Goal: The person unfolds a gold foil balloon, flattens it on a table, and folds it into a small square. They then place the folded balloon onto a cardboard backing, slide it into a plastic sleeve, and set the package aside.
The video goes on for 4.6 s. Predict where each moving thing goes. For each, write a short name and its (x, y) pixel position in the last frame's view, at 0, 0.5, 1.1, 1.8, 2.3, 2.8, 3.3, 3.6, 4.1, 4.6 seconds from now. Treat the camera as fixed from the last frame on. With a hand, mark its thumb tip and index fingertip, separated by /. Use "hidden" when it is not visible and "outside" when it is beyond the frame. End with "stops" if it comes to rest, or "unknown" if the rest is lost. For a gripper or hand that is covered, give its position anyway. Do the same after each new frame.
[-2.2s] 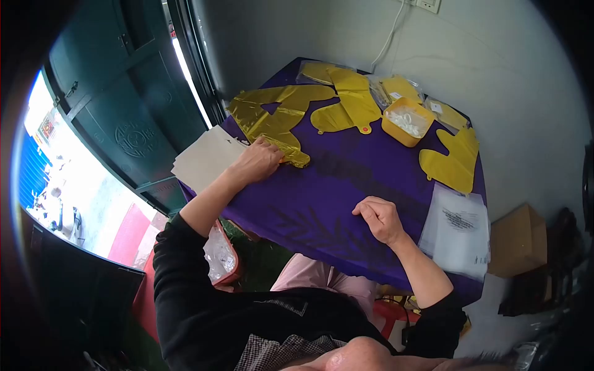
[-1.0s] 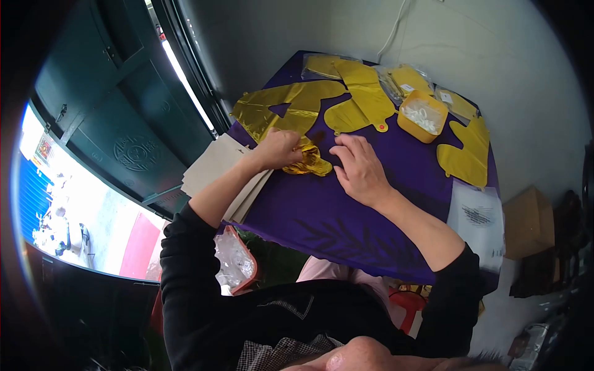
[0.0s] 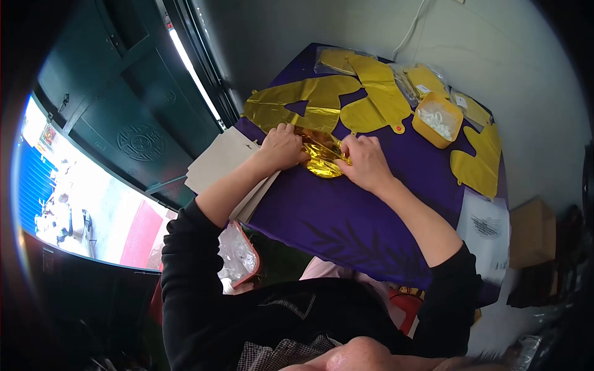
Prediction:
gold foil letter A balloon: (311, 119) (319, 94) (417, 96) (408, 207) (403, 217) (415, 208) (444, 221) (410, 225) (394, 214) (388, 215)
stack of gold foil A balloons: (302, 119) (309, 140) (301, 125) (314, 117) stops
left hand: (307, 156)/(293, 147) (313, 130)/(290, 114) (293, 99)/(270, 92) (370, 169)/(339, 216) (386, 210)/(403, 199) (390, 211)/(411, 186) (378, 187)/(371, 183) (368, 193)/(362, 194) (361, 156)/(351, 152) (354, 131)/(355, 127)
right hand: (339, 163)/(341, 144) (361, 108)/(358, 100) (489, 134)/(481, 122) (383, 280)/(383, 268) (426, 266)/(438, 244) (444, 231)/(441, 212) (483, 226)/(483, 222) (461, 224)/(472, 200) (415, 207)/(417, 185) (416, 190)/(417, 176)

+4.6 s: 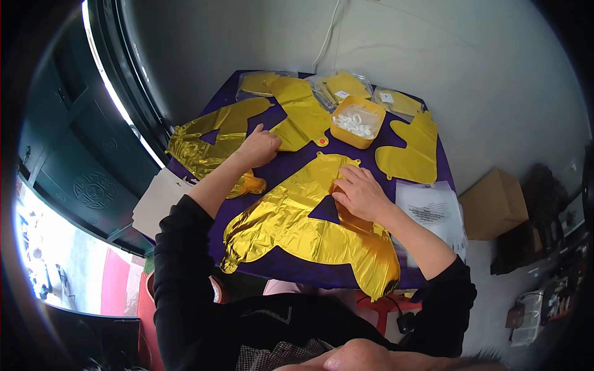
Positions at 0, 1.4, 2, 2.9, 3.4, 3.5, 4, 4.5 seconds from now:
gold foil letter L balloon: (299, 116) (286, 136) (285, 138) (290, 145) (291, 147) (291, 146) (291, 154) (291, 153)
stack of gold foil L balloons: (299, 116) (277, 127) (276, 127) (281, 131) stops
left hand: (272, 151)/(273, 147) (278, 161)/(272, 153) (278, 178)/(278, 157) (275, 167)/(275, 168) (270, 162)/(285, 186) (271, 158)/(288, 180) (275, 167)/(288, 169) (280, 179)/(283, 176)
right hand: (337, 196)/(337, 182) (293, 151)/(295, 159) (293, 155)/(295, 164) (296, 185)/(301, 180) (296, 174)/(305, 172) (293, 175)/(301, 172) (291, 157)/(300, 167) (306, 141)/(302, 142)

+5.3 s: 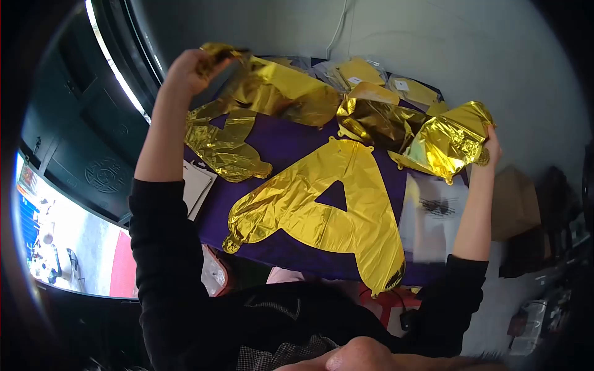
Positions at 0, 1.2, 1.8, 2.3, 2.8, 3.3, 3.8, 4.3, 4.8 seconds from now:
gold foil letter L balloon: (418, 134) (423, 138) (418, 139) (419, 159) (346, 285) (335, 273) (323, 237) (324, 228) (336, 226)
stack of gold foil L balloons: (269, 85) (293, 57) (306, 92) (304, 98) stops
left hand: (207, 52)/(215, 54) (268, 65)/(270, 63) (292, 100)/(288, 99) (336, 164)/(351, 210) (320, 191)/(367, 226) (331, 230)/(343, 221) (320, 188)/(334, 174) (322, 180)/(336, 169) (333, 159)/(342, 159)
right hand: (488, 123)/(483, 120) (472, 120)/(467, 115) (460, 108)/(456, 107) (468, 142)/(464, 137) (317, 344)/(309, 346) (296, 364)/(291, 361) (297, 330)/(279, 317) (374, 237)/(373, 229) (371, 181)/(365, 174)

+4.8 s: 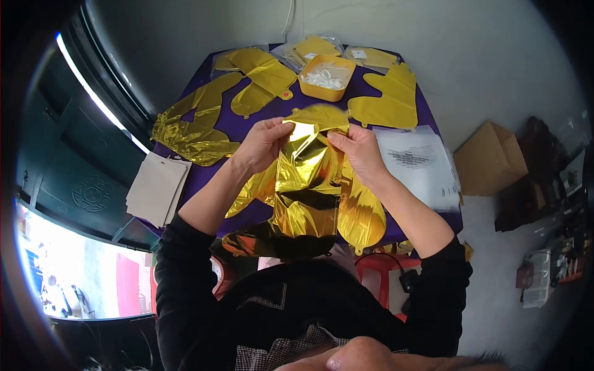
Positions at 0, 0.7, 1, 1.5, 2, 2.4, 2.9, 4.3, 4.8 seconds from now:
gold foil letter L balloon: (306, 185) (297, 181) (296, 180) (299, 181) (301, 182) (300, 184) (299, 180) (295, 173) (305, 178)
left hand: (291, 121)/(300, 121) (283, 122)/(288, 121) (289, 104)/(294, 101) (296, 124)/(292, 126) (285, 128)/(280, 120) (261, 265)/(281, 208) (272, 245)/(285, 220) (279, 250)/(289, 214) (285, 250)/(298, 227)
right hand: (330, 134)/(324, 130) (339, 137)/(336, 134) (348, 198)/(345, 182) (349, 214)/(345, 193) (350, 215)/(345, 193) (352, 222)/(351, 193) (344, 245)/(345, 210) (363, 228)/(361, 208) (361, 231)/(359, 210)

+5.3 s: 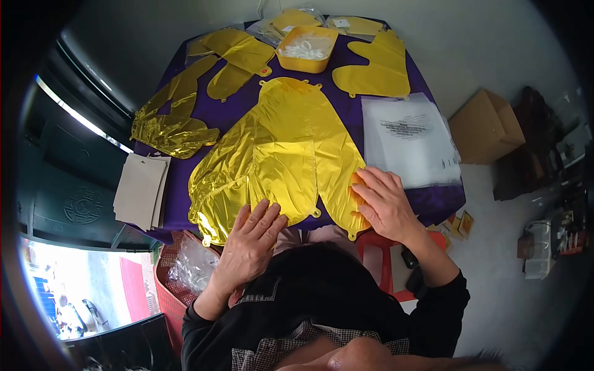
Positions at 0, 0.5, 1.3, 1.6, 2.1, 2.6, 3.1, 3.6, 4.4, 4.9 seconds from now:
gold foil letter L balloon: (286, 162) (288, 164) (280, 166) (284, 162) (285, 162) (285, 160) (286, 100) stops
gold foil letter E balloon: (380, 68) (380, 68) (380, 68) (380, 68) (380, 68) (380, 68) (380, 68) (380, 62) (381, 56) (377, 55)
left hand: (273, 239)/(282, 218) (270, 244)/(283, 222) (255, 245)/(269, 223) (259, 239)/(271, 216) (260, 238)/(273, 216) (264, 244)/(274, 216) (277, 267)/(271, 216) (285, 206)/(289, 175) (347, 65)/(342, 57) (355, 71)/(359, 66)
right hand: (361, 208)/(359, 186) (361, 211)/(357, 190) (362, 211)/(355, 190) (361, 210)/(355, 189) (361, 211)/(355, 188) (361, 209)/(357, 185) (370, 151)/(366, 131) (345, 93)/(353, 90) (359, 65)/(367, 68) (367, 67)/(368, 72)

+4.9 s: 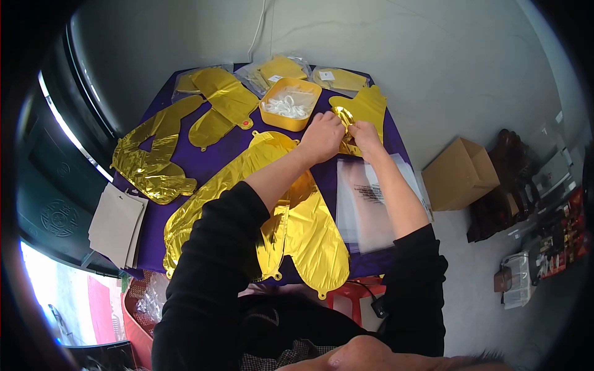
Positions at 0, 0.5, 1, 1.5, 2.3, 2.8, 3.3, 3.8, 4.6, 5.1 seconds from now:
gold foil letter E balloon: (357, 116) (384, 120) (477, 158) (390, 158) (230, 254) (217, 251) (239, 233) (247, 234) (243, 240) (230, 238)
left hand: (333, 133)/(338, 127) (350, 148)/(349, 140) (351, 144)/(350, 130) (331, 111)/(358, 158) (231, 199)/(241, 192) (210, 208)/(218, 201) (225, 191)/(224, 195) (226, 189)/(225, 192) (246, 297)/(247, 261) (246, 303)/(241, 260)
right hand: (346, 126)/(346, 132) (421, 124)/(416, 121) (488, 192)/(488, 188) (357, 183)/(353, 169) (310, 277)/(305, 266) (305, 276)/(302, 269) (314, 271)/(313, 265) (318, 267)/(314, 261) (314, 284)/(304, 263) (302, 161)/(292, 145)

